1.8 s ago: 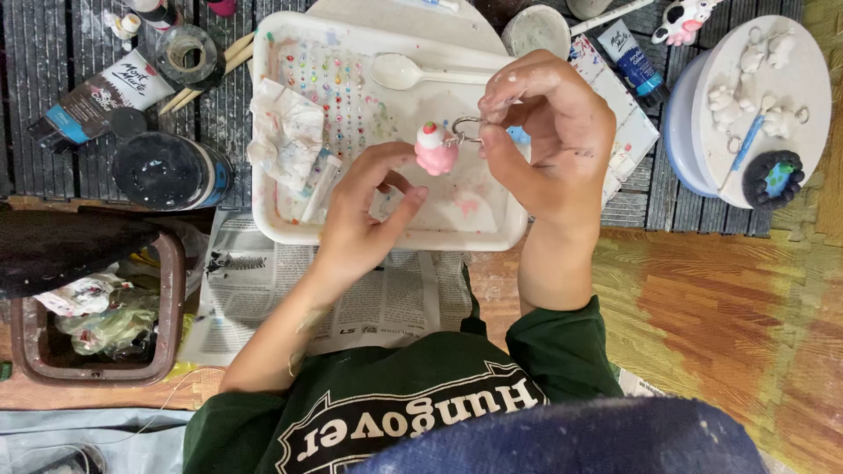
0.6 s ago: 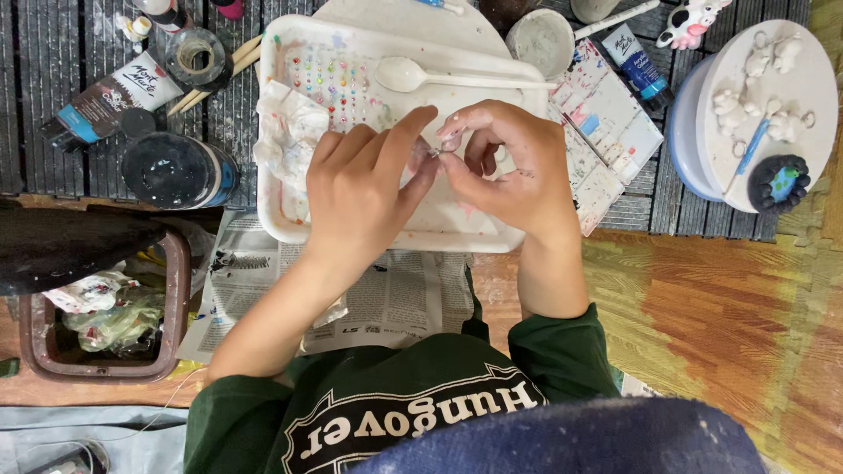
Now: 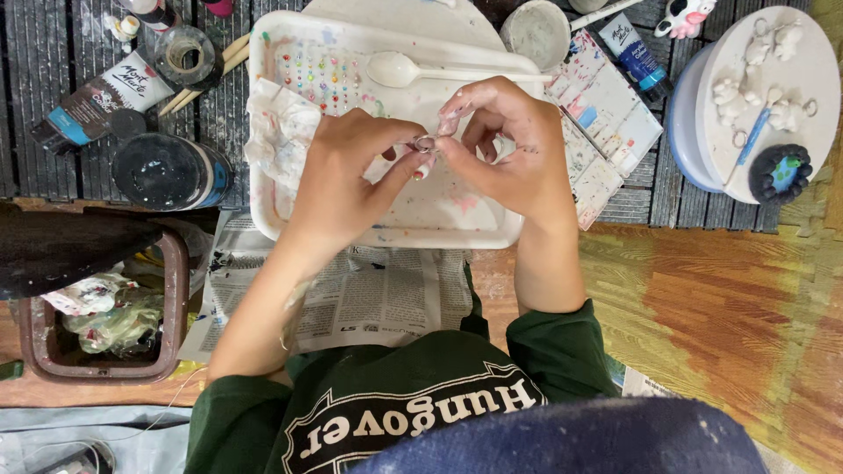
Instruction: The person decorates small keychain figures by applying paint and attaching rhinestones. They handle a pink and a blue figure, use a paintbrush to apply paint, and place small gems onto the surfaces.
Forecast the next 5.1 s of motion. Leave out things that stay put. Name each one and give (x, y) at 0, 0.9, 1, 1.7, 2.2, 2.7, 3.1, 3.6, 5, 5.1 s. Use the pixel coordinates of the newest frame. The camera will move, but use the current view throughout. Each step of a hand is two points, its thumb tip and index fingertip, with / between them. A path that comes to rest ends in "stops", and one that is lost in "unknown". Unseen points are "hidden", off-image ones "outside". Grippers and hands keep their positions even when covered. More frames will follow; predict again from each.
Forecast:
left hand: (424, 162)/(420, 141) (420, 158)/(418, 142) (422, 157)/(419, 144) (413, 155)/(410, 144) (407, 149)/(401, 138) (404, 154)/(402, 138) (406, 156)/(400, 140) (405, 156)/(402, 140) (411, 166)/(405, 150) (408, 162)/(407, 149)
right hand: (443, 142)/(454, 112) (454, 174)/(456, 152) (452, 174)/(453, 152) (490, 179)/(470, 173) (503, 184)/(487, 193) (447, 177)/(463, 163) (436, 180)/(462, 170) (434, 182)/(454, 170) (427, 176)/(451, 168) (427, 175)/(448, 167)

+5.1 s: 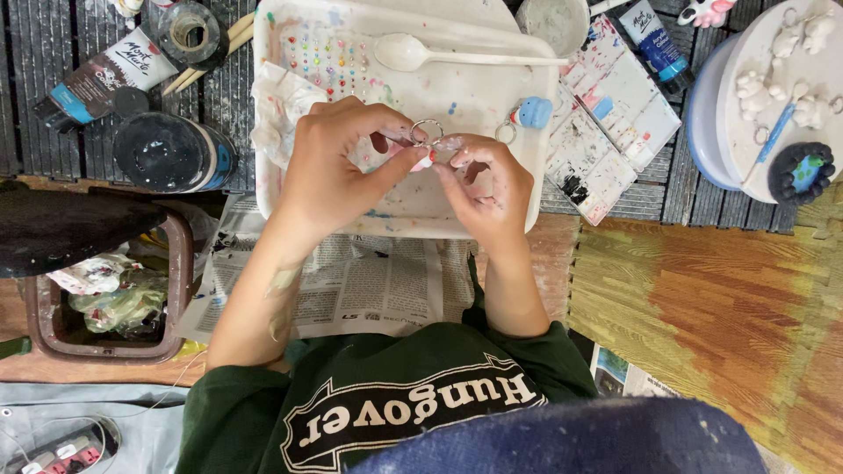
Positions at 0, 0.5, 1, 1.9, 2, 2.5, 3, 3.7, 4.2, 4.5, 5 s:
pink cupcake keychain figure: (423, 158) (424, 160) (421, 156) (423, 150) (423, 151) (424, 144) (426, 139) (440, 138) (449, 113) (454, 105) (450, 106)
left hand: (419, 151)/(419, 137) (424, 155)/(423, 142) (422, 150)/(419, 135) (422, 135)/(422, 118) (422, 135)/(421, 119) (418, 132)/(418, 119) (421, 126)/(419, 112) (443, 136)/(433, 120) (371, 174)/(363, 161) (365, 185)/(362, 166) (367, 189)/(364, 170)
right hand: (438, 165)/(460, 157) (448, 156)/(472, 145) (484, 149)/(493, 145) (450, 155)/(456, 142) (451, 156)/(458, 142) (475, 155)/(489, 142) (497, 151)/(495, 146) (463, 116)/(468, 109) (489, 89)/(496, 85) (492, 86)/(499, 82) (485, 87)/(492, 83)

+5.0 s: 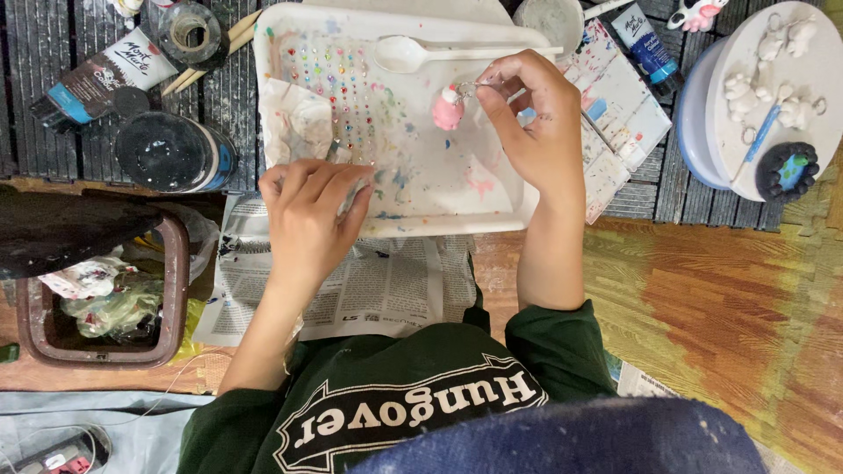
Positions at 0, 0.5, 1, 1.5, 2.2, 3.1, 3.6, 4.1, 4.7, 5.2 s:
pink cupcake keychain figure: (448, 108) (449, 107) (449, 104) (447, 104) (448, 102) (451, 88) (432, 95) (426, 101) (433, 99) (433, 99)
left hand: (366, 190)/(363, 171) (367, 190)/(362, 169) (366, 189)/(359, 168) (364, 186)/(357, 166) (364, 187)/(357, 167) (362, 187)/(355, 169) (361, 187)/(354, 169) (359, 188)/(352, 168) (362, 199)/(354, 191) (362, 221)/(360, 199)
right hand: (482, 89)/(489, 85) (481, 86)/(489, 83) (483, 84)/(489, 83) (479, 84)/(488, 83) (483, 80)/(491, 78) (488, 60)/(495, 52) (457, 78)/(465, 73) (412, 88)/(419, 77) (560, 150)/(568, 143) (539, 135)/(572, 87)

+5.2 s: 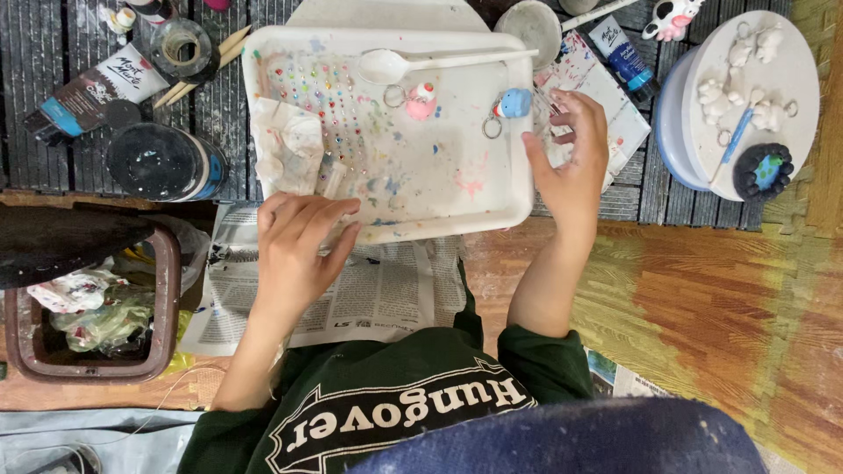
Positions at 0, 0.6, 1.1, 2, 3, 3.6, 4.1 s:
small white glue tube: (335, 180) (335, 180) (335, 180) (397, 235) (424, 244) (421, 238) (410, 231)
left hand: (355, 224)/(352, 202) (360, 225)/(360, 218) (461, 270)/(454, 188) (386, 240)/(376, 226) (422, 254)/(430, 241) (422, 255)/(426, 237) (405, 242)/(395, 218)
right hand: (525, 138)/(554, 91) (524, 180)/(520, 173) (454, 237)/(386, 201) (424, 246)/(447, 205) (400, 268)/(439, 218) (400, 271)/(447, 212) (395, 267)/(436, 205)

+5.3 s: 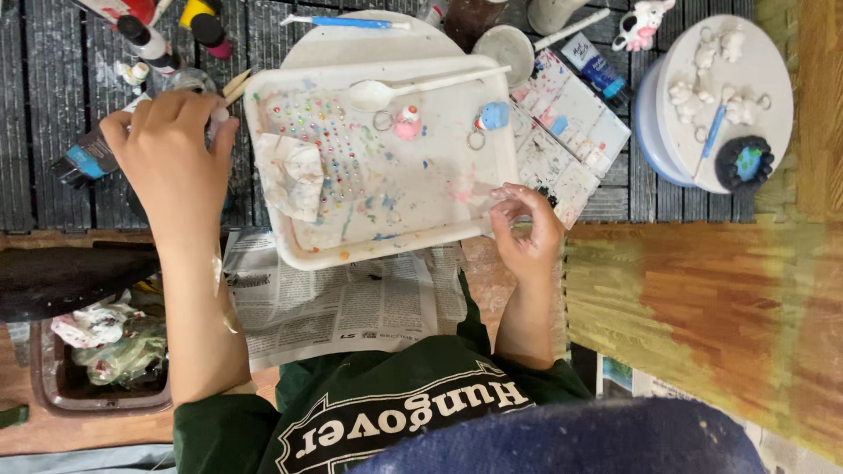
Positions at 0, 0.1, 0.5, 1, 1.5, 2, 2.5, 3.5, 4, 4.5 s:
small white glue tube: (217, 121) (214, 122) (203, 126) (190, 131) stops
small bottle with red and white label: (432, 16) (432, 16) (432, 16) (432, 16) (412, 1) outside outside (343, 178) (67, 139) (44, 123)
small bottle with black label: (148, 45) (148, 45) (148, 45) (148, 45) (148, 45) (148, 45) (148, 45) (148, 45) (148, 45) (71, 10)
left hand: (220, 128)/(211, 121) (221, 138)/(223, 129) (192, 134)/(193, 102) (281, 164)/(283, 154) (313, 186)/(307, 160) (318, 186)/(312, 162) (322, 185)/(316, 160) (339, 208)/(316, 169) (83, 153)/(45, 134) (78, 135)/(5, 98)
right hand: (495, 207)/(511, 186) (498, 205)/(511, 186) (499, 206)/(507, 192) (522, 73)/(523, 68) outside/(411, 1) outside outside (364, 182)/(346, 141) (168, 71)/(119, 41) (87, 32)/outside

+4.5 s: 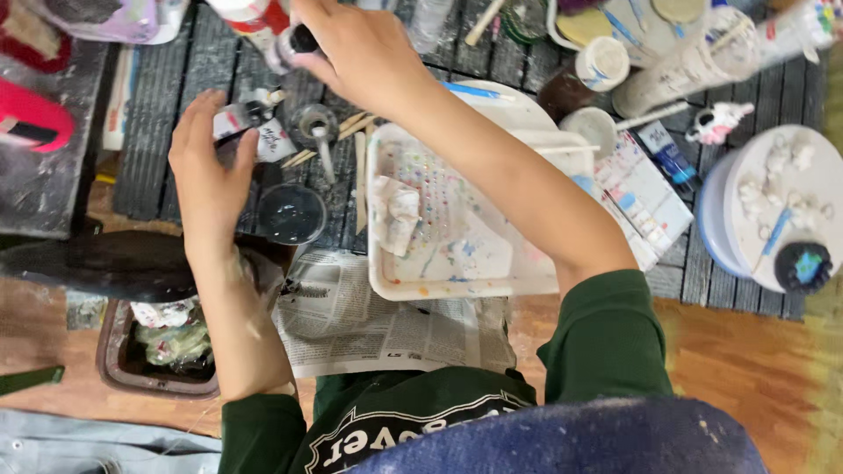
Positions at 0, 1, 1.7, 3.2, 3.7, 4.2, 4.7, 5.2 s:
small bottle with black label: (295, 45) (560, 337) (567, 336) (499, 283) (549, 324) (552, 339) (546, 349) (543, 326)
left hand: (254, 133)/(220, 97) (567, 355)/(575, 325) (580, 359)/(579, 334) (522, 307)/(523, 279) (554, 336)/(571, 305) (538, 351)/(562, 324) (555, 371)/(551, 354) (549, 338)/(554, 312)
right hand: (300, 61)/(301, 9) (589, 316)/(586, 333) (605, 326)/(590, 325) (599, 278)/(597, 280) (599, 332)/(574, 332) (579, 327)/(569, 334) (587, 336)/(580, 346) (589, 308)/(575, 312)

